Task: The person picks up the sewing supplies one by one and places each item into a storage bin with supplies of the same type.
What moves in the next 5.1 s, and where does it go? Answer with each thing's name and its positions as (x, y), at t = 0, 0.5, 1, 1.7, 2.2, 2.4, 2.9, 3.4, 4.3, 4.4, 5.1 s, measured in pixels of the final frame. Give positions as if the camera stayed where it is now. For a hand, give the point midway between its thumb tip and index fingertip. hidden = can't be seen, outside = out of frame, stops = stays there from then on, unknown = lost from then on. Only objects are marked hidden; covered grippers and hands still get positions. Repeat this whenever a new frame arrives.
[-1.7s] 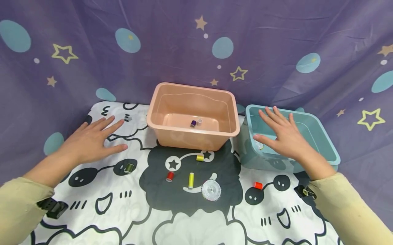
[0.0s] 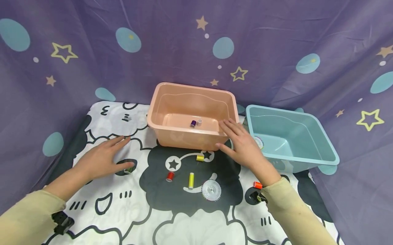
dark green thread spool: (128, 171) (128, 171) (128, 171) (128, 171) (129, 166) (129, 167) (130, 167) (130, 163) (130, 139) (130, 136) (139, 118)
left hand: (128, 152) (129, 159) (127, 163) (128, 166) (128, 166) (128, 166) (127, 167) (127, 163) (128, 140) (128, 137) (137, 120)

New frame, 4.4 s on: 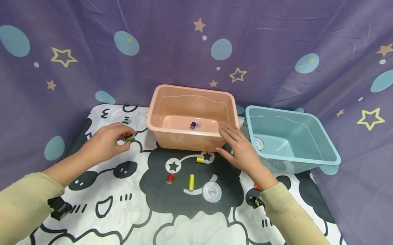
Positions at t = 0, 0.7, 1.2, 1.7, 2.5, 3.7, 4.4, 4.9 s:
dark green thread spool: (129, 138) (138, 121) (146, 116) (153, 112) (171, 107) (177, 129) stops
left hand: (128, 139) (137, 122) (145, 118) (152, 115) (167, 109) (177, 106) (172, 103) (163, 111)

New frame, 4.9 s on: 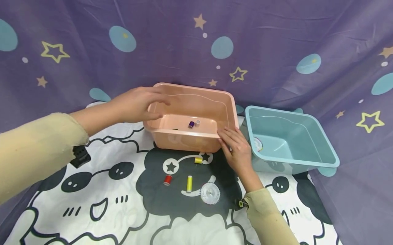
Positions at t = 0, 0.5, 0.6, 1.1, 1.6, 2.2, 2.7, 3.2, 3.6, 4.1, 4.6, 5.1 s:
red thread spool: (168, 180) (168, 180) (168, 180) (168, 180) (168, 180) (168, 180) (168, 180) (168, 179) (168, 179) (168, 175) (167, 169) (172, 160)
left hand: (161, 111) (154, 134) (154, 140) (154, 163) (159, 175) (162, 179) (165, 181) (166, 181) (167, 181) (166, 178) (165, 172) (169, 163)

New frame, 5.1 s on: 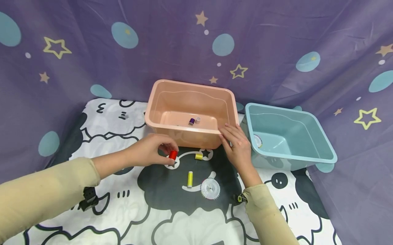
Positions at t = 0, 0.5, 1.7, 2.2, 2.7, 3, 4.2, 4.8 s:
red thread spool: (173, 155) (183, 128) (188, 98) (184, 126) stops
left hand: (171, 159) (180, 132) (185, 99) (188, 99) (191, 107) (188, 117) (187, 152) (194, 159)

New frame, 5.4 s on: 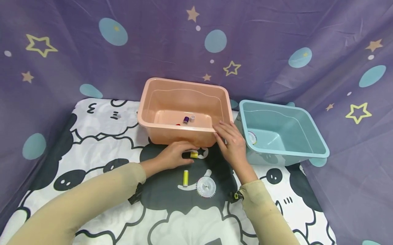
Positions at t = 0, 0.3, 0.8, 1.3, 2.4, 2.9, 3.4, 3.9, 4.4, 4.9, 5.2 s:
short yellow thread spool: (194, 155) (194, 155) (194, 155) (194, 157) (189, 157) (184, 148) (182, 129) (184, 109) (184, 98) (182, 97) (180, 97)
left hand: (191, 156) (192, 155) (192, 157) (191, 158) (186, 158) (180, 148) (178, 129) (179, 110) (179, 99) (177, 97) (176, 97)

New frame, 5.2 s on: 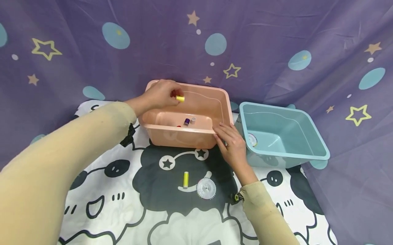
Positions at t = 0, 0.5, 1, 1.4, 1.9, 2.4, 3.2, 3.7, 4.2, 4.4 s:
short yellow thread spool: (181, 99) (180, 101) (180, 120) stops
left hand: (176, 99) (176, 102) (177, 99) (177, 99) (174, 105) (169, 119) (166, 139) (169, 152) (171, 159) (174, 163)

